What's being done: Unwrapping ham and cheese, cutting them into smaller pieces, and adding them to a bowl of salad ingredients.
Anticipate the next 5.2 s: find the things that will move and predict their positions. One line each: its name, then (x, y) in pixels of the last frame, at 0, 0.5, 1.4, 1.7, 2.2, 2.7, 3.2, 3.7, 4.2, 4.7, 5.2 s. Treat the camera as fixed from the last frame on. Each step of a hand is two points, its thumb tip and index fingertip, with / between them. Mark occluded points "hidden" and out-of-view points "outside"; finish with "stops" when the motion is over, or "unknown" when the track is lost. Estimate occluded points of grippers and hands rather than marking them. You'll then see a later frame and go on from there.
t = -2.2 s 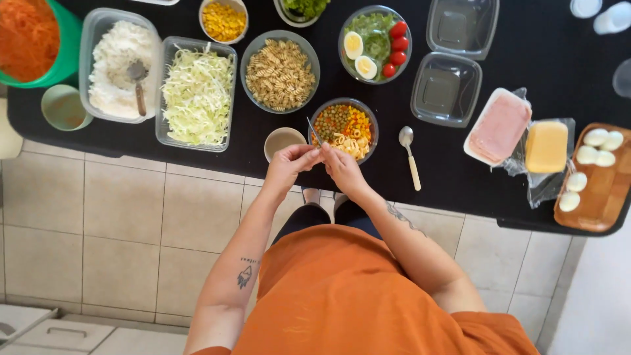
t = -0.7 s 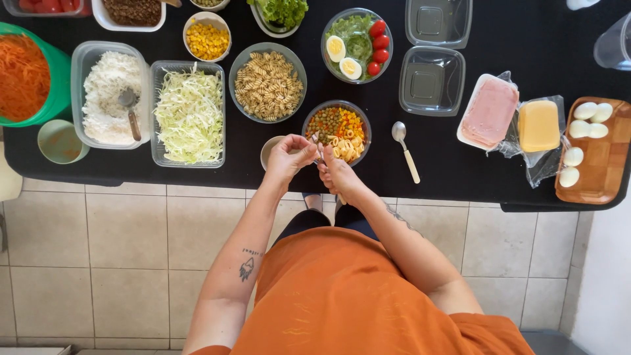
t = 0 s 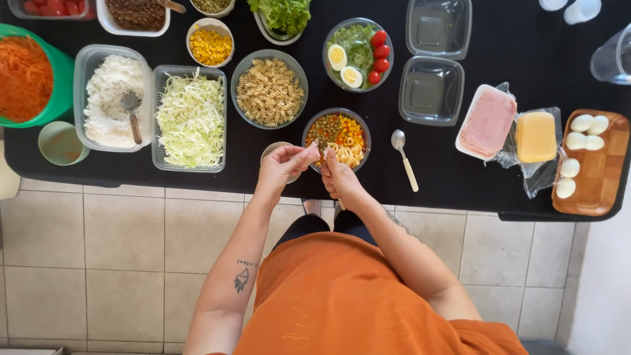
knife with a cream handle: (328, 173) (325, 168) (325, 169) (325, 166) (326, 169) (345, 170) (513, 177) (578, 165) (586, 169) stops
left hand: (309, 153)/(305, 151) (311, 151)/(307, 148) (318, 149)/(307, 149) (315, 147)/(307, 148) (318, 145)/(307, 148) (319, 148)/(317, 148) (448, 169)/(450, 156) (517, 153)/(517, 151) stops
right hand: (330, 146)/(329, 173) (322, 147)/(329, 174) (318, 150)/(323, 174) (323, 147)/(325, 173) (317, 150)/(321, 173) (355, 141)/(343, 174) (481, 189)/(486, 173) (535, 176)/(551, 159) (516, 151)/(509, 152) (518, 149)/(513, 152) (522, 151)/(513, 154)

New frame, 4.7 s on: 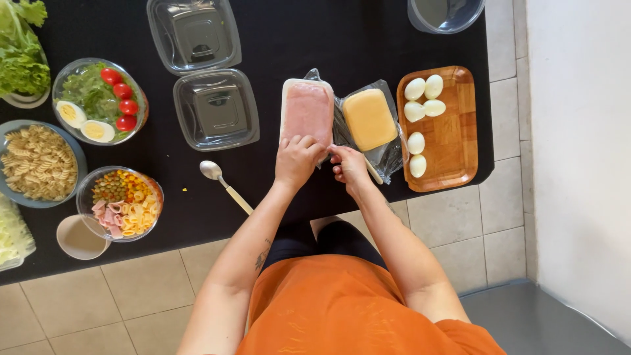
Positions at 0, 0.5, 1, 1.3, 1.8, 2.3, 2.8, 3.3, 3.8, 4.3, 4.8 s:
left hand: (321, 152)/(320, 150) (321, 151)/(318, 150) (314, 149)/(312, 147) (316, 149)/(313, 148) (303, 149)/(300, 142) (303, 151)/(296, 142) (299, 146)/(296, 138) (298, 136)/(294, 134) (286, 146)/(284, 137) (291, 138)/(286, 134) (297, 136)/(291, 132)
right hand: (330, 146)/(331, 148) (335, 147)/(331, 150) (331, 147)/(333, 141) (321, 156)/(324, 146) (320, 141)/(321, 138) (315, 142)/(318, 138) (320, 147)/(322, 143) (319, 135)/(318, 132) (315, 135)/(316, 131) (310, 141)/(307, 134) (310, 134)/(310, 129)

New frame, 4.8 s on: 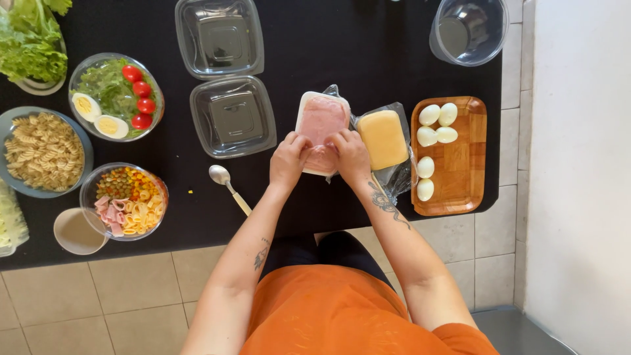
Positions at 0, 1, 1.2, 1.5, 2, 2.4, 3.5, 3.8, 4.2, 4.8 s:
pink ham slice: (323, 123) (325, 122) (327, 122) (327, 122) (335, 114) (321, 117) (329, 112) (329, 118) (328, 114) (326, 125)
left hand: (315, 150)/(310, 146) (341, 148)/(337, 146) (338, 144)/(332, 142) (338, 154)/(334, 149) (328, 118)/(333, 113) (309, 112)/(313, 110) (314, 115)/(318, 109) (318, 114)/(310, 116) (313, 121)/(313, 117) (309, 126)/(313, 124)
right hand: (327, 149)/(328, 144) (352, 140)/(355, 138) (350, 144)/(353, 142) (341, 128)/(356, 119) (333, 126)/(342, 110) (326, 129)/(323, 122) (342, 123)/(342, 110) (345, 128)/(338, 123) (344, 123)/(338, 111) (343, 131)/(334, 122)

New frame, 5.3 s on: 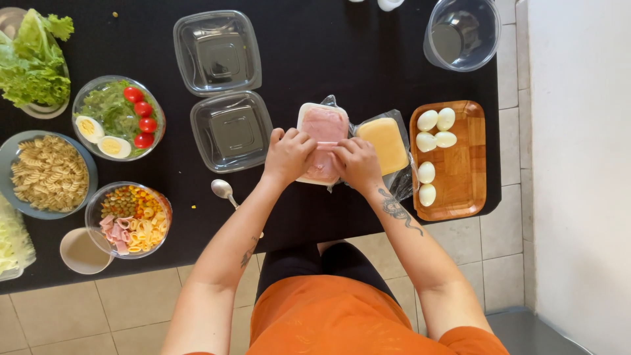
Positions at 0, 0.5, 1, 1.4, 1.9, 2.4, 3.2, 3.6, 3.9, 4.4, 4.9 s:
knife with a cream handle: (375, 187) (375, 187) (375, 187) (375, 187) (381, 190) (386, 195) (144, 224) (138, 245) (139, 248) (134, 251) (131, 250)
pink ham slice: (324, 146) (323, 158) (324, 170) (324, 178) (305, 213) (187, 279) (22, 286) (61, 268) (53, 273) (61, 267) (44, 269)
left hand: (313, 149)/(310, 149) (313, 160)/(310, 160) (311, 172)/(316, 166) (314, 183)/(314, 179) (309, 218)/(309, 200) (182, 284)/(185, 262) (8, 292)/(31, 275) (55, 270)/(67, 260) (53, 274)/(58, 259) (52, 254)/(64, 249) (39, 278)/(48, 261)
right hand: (332, 154)/(331, 150) (329, 163)/(328, 160) (331, 174)/(330, 166) (330, 184)/(332, 178) (371, 198)/(382, 191) (368, 214)/(379, 209) (74, 260)/(91, 265) (67, 258)/(80, 285) (64, 259)/(81, 281) (56, 260)/(72, 284) (59, 256)/(71, 282)

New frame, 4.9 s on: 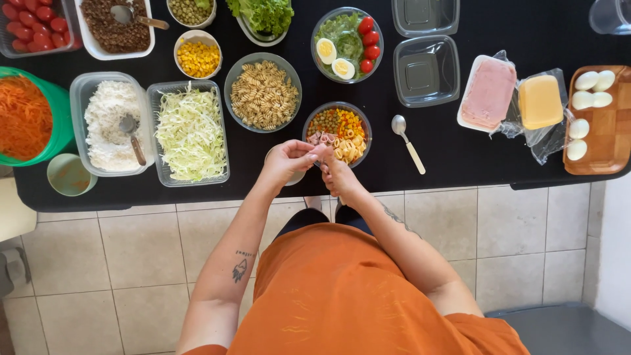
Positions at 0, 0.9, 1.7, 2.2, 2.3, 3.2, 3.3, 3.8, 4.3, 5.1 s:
knife with a cream handle: (324, 168) (327, 165) (331, 167) (357, 141) (337, 126) (346, 135) (343, 137) (339, 138) (338, 146) (342, 135)
left hand: (318, 158)/(314, 148) (317, 153)/(311, 143) (315, 144)/(316, 138) (312, 153)/(309, 143) (313, 154)/(308, 142) (314, 157)/(308, 146) (324, 156)/(317, 147) (322, 153)/(320, 145) (328, 149)/(329, 135) (323, 163)/(313, 147)
right hand: (331, 143)/(325, 170) (326, 143)/(328, 170) (335, 138)/(328, 169) (339, 150)/(345, 141) (333, 139)/(337, 122) (347, 149)/(351, 133) (334, 153)/(344, 135) (332, 148)/(342, 136) (340, 156)/(338, 141) (341, 150)/(346, 136)

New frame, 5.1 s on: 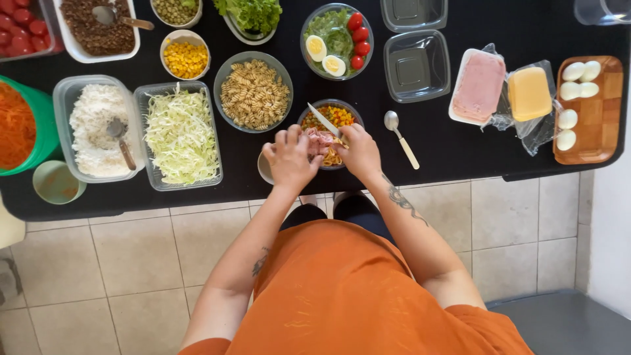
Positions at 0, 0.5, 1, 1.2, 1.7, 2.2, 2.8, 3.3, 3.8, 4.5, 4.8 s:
knife with a cream handle: (335, 131) (328, 134) (389, 135) (475, 139) (551, 125) (551, 132) stops
left hand: (317, 160)/(307, 144) (313, 159)/(310, 150) (312, 148)/(312, 124) (329, 145)/(336, 118) (482, 133)/(480, 121) (507, 89)/(507, 82) (503, 86)/(502, 82) (511, 108)/(515, 102) (519, 107)/(518, 106) (523, 104)/(524, 91) (502, 105)/(503, 100)
right hand: (335, 146)/(340, 131) (327, 144)/(331, 133) (390, 150)/(391, 122) (471, 158)/(481, 137) (545, 142)/(551, 127) (535, 81)/(539, 72) (521, 65)/(526, 54) (523, 105)/(528, 100) (517, 110)/(520, 108) (515, 102)/(519, 97) (517, 94)/(522, 90)

